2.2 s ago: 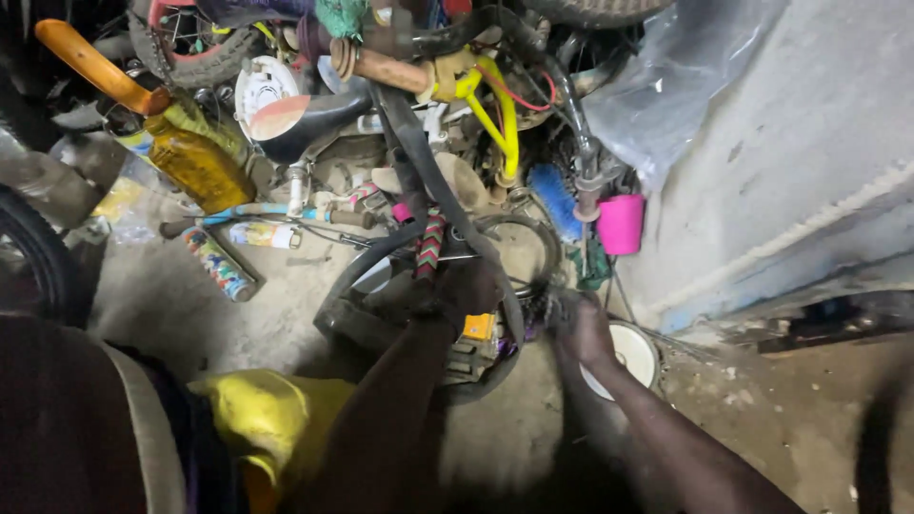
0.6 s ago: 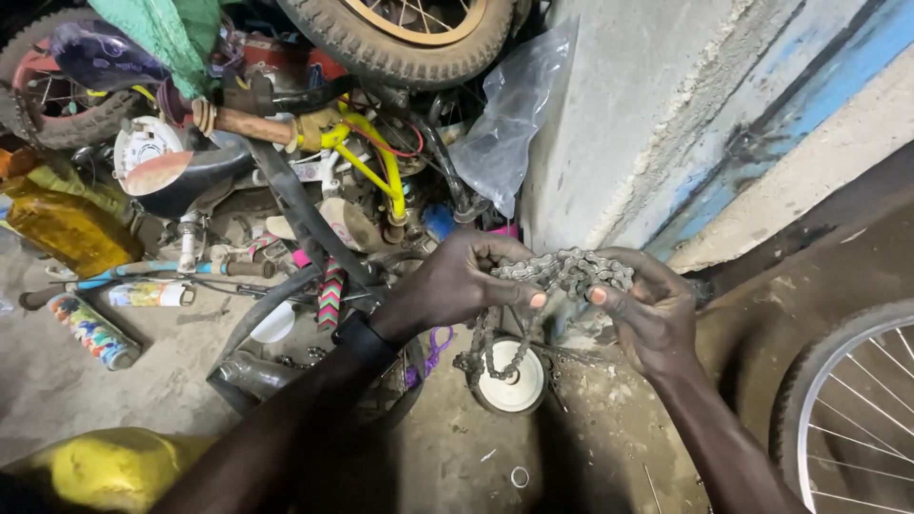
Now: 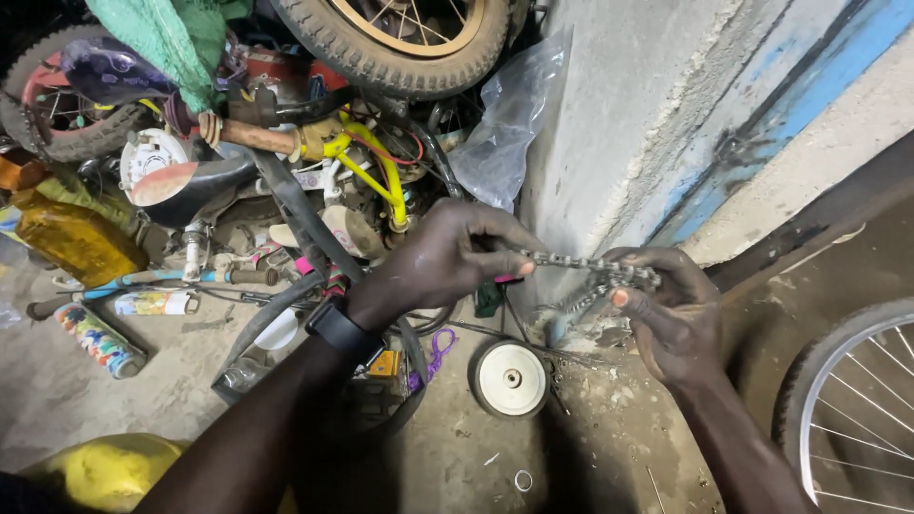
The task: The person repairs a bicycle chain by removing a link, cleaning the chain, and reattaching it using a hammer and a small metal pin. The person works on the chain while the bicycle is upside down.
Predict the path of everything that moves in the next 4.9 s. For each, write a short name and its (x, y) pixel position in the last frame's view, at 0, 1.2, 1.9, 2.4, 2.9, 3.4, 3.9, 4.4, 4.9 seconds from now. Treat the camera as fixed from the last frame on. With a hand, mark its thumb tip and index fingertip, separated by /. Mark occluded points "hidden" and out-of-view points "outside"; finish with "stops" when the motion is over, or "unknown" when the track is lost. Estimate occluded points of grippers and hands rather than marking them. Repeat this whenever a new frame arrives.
silver bicycle chain: (588, 271) (596, 251) (554, 279) (571, 252) (592, 258) (592, 263) (586, 261) (547, 267) (565, 250)
left hand: (524, 267)/(536, 247) (534, 242)/(544, 234) (549, 248)/(557, 228) (546, 247)/(565, 200) (591, 245)/(595, 189) (576, 240)/(589, 199) (573, 241)/(579, 203) (532, 224)/(554, 207) (526, 193)/(550, 173)
right hand: (614, 290)/(628, 259) (644, 282)/(649, 244) (602, 279)/(592, 254) (554, 300)/(564, 277) (611, 292)/(597, 280) (616, 292)/(594, 277) (614, 292)/(598, 278) (554, 302)/(562, 260) (582, 288)/(566, 278)

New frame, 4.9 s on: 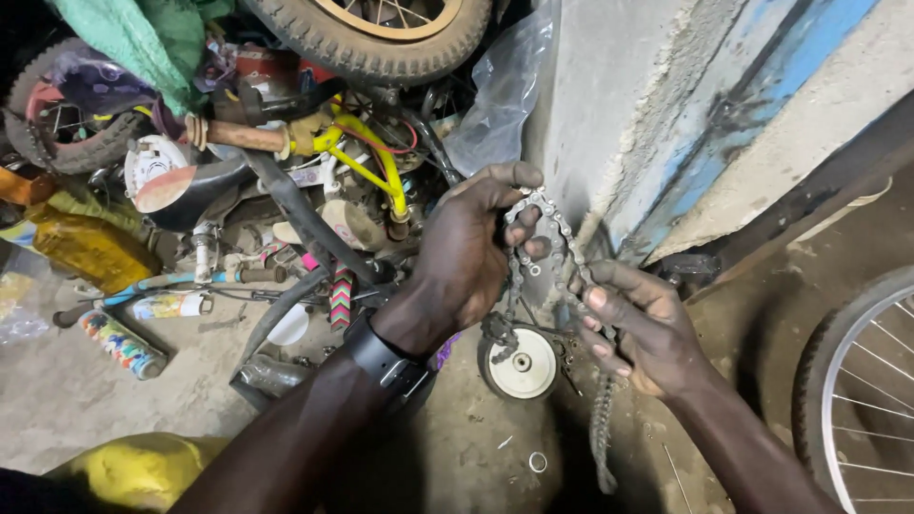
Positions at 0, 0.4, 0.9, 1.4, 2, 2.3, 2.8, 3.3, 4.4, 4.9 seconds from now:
silver bicycle chain: (568, 250) (568, 249) (575, 250) (575, 252) (613, 264) (607, 263) (585, 253) (581, 249) (710, 296) (726, 279)
left hand: (517, 197)/(541, 174) (521, 185)/(544, 163) (523, 181)/(546, 160) (518, 178)/(540, 157) (554, 197)/(551, 186) (548, 218)/(549, 220) (496, 200)/(502, 216) (496, 238)/(537, 233) (667, 337)/(683, 308) (664, 273)/(678, 305)
right hand: (592, 286)/(576, 278) (607, 279)/(583, 273) (613, 272)/(588, 265) (606, 270)/(588, 255) (636, 251)/(611, 245) (632, 256)/(605, 251) (612, 259)/(584, 256) (630, 255)/(604, 253) (792, 286)/(794, 253) (845, 283)/(852, 286)

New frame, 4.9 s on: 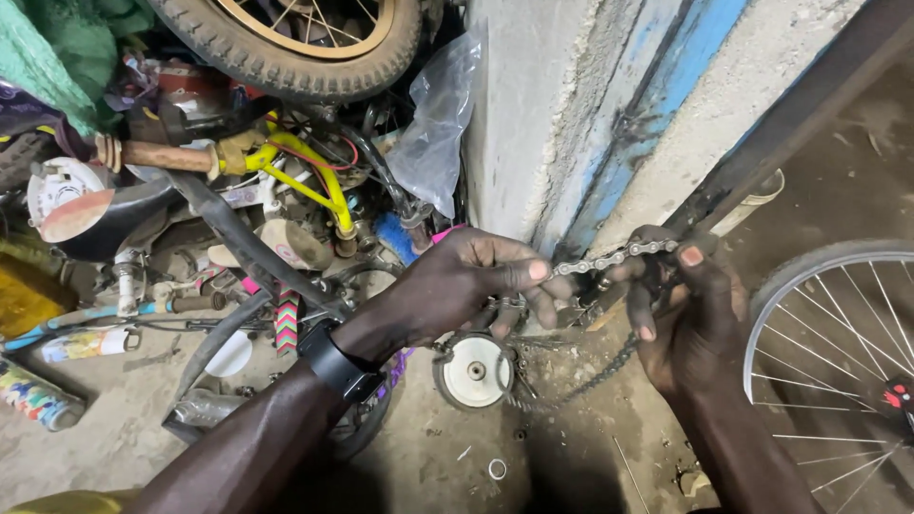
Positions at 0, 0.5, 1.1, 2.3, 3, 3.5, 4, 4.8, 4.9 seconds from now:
silver bicycle chain: (600, 266) (604, 263) (594, 293) (628, 313) (683, 364) outside outside outside outside
left hand: (545, 267)/(564, 294) (548, 264)/(567, 279) (565, 294)/(572, 292) (615, 297)/(622, 319) (660, 358)/(660, 378) outside outside outside outside
right hand: (691, 258)/(697, 259) (699, 261)/(701, 231) (616, 313)/(617, 287) (667, 313)/(651, 295) (705, 371)/(703, 373) outside outside outside outside

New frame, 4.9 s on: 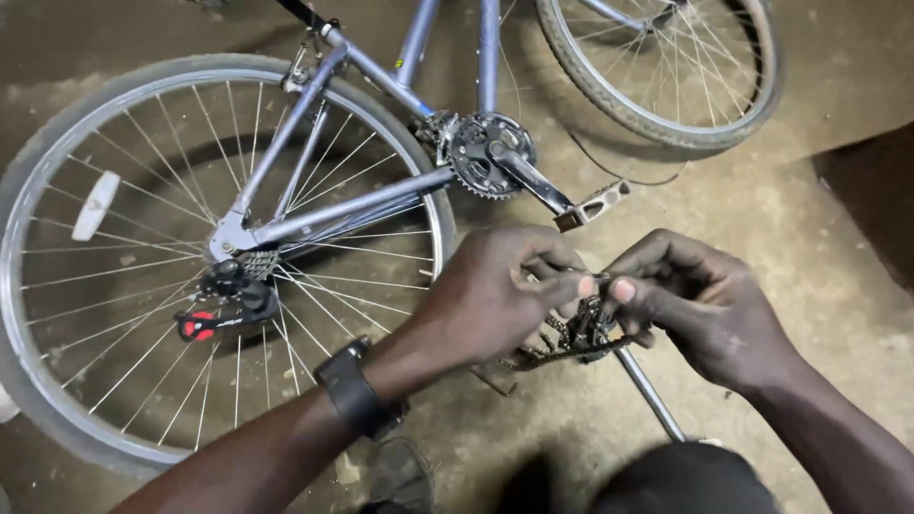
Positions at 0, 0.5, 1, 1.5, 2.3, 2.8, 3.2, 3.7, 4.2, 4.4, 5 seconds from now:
silver bicycle chain: (588, 314) (600, 394) (581, 385) (622, 359) (615, 359) (599, 370) (589, 404) stops
left hand: (580, 292)/(575, 281) (591, 352)/(601, 365) (538, 420)/(541, 410) (630, 307)/(635, 303) (635, 372)/(622, 342) (594, 346)/(599, 336) (590, 337)/(594, 326) (590, 340)/(594, 333) stops
right hand: (622, 293)/(614, 287) (610, 375)/(595, 378) (618, 321)/(614, 315) (643, 332)/(642, 327) (632, 350)/(633, 323) (618, 350)/(618, 336) (619, 348)/(620, 331) (616, 347)/(624, 341) (615, 350)/(621, 339) (619, 345)/(622, 330) (628, 339)/(620, 329)

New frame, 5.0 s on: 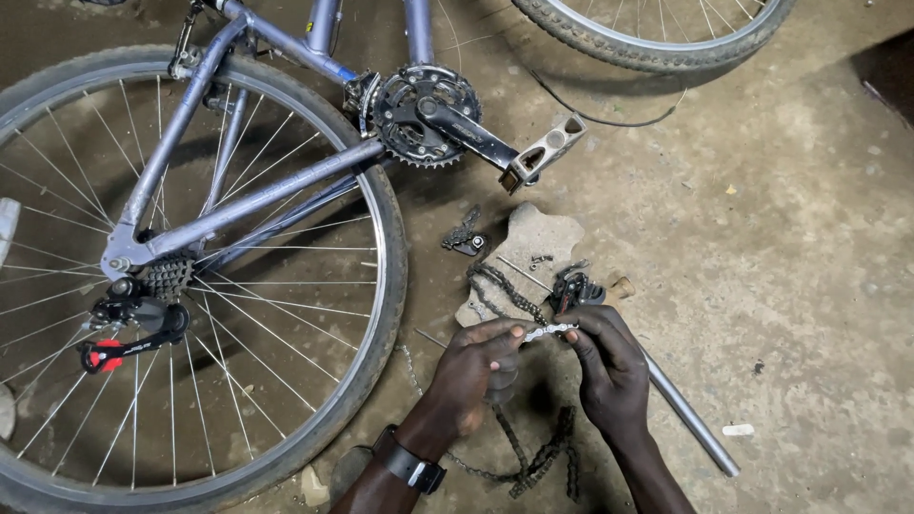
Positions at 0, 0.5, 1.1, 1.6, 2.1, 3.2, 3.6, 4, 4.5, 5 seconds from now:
silver bicycle chain: (517, 423) (517, 425) (514, 429) (521, 437) (530, 441) (532, 444) stops
left hand: (515, 337)/(529, 329) (518, 340)/(532, 334) (518, 347)/(529, 343) (520, 351)/(532, 345) (521, 359)/(535, 357) (524, 363)/(536, 358) (529, 367)/(540, 363) (530, 367)/(537, 374) (530, 369)/(538, 372) (528, 372)/(534, 363)
right hand: (566, 332)/(556, 320) (555, 342)/(555, 319) (543, 349)/(542, 333) (540, 352)/(539, 339) (541, 361)/(540, 348) (543, 362)/(540, 344) (546, 363)/(542, 355) (549, 360)/(543, 355) (550, 361)/(544, 354) (541, 364)/(537, 359)

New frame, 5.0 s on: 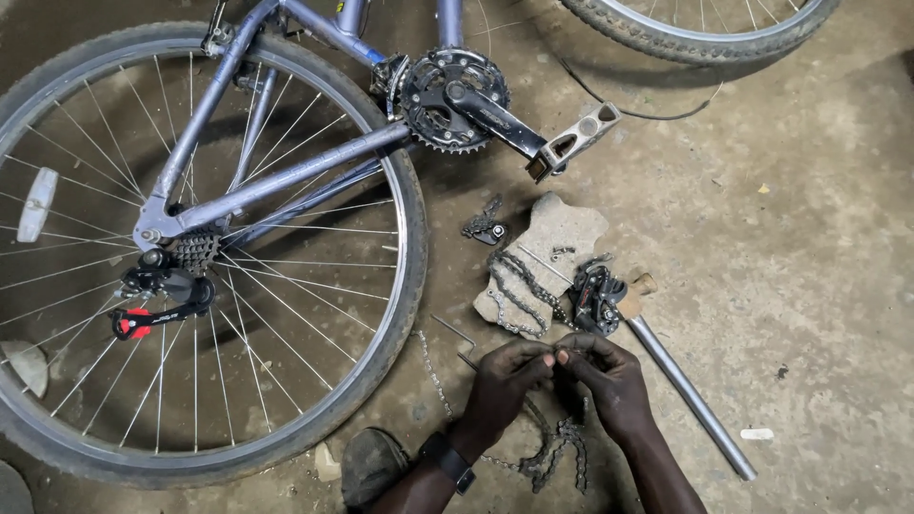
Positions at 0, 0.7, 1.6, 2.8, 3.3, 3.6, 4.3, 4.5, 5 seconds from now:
silver bicycle chain: (554, 440) (534, 383) (575, 407) (474, 427) (473, 403) (475, 402) (473, 389) (485, 390) (509, 385)
dark bicycle chain: (521, 290) (521, 290) (521, 290) (509, 273) (516, 262) (490, 239) (443, 220) stops
left hand: (548, 365)/(555, 357) (487, 303)/(486, 291) (584, 362)/(588, 342) (457, 316)/(466, 302) (440, 299)/(451, 287) (450, 306)/(463, 297) (485, 298)/(493, 286) (499, 299)/(505, 289) (518, 285)/(521, 278)
right hand: (562, 358)/(557, 353) (556, 367)/(553, 361) (606, 368)/(631, 314) (518, 294)/(522, 258) (534, 279)/(532, 257) (491, 231)/(495, 204) (522, 289)/(505, 278) (523, 303)/(517, 287) (541, 296)/(543, 287)

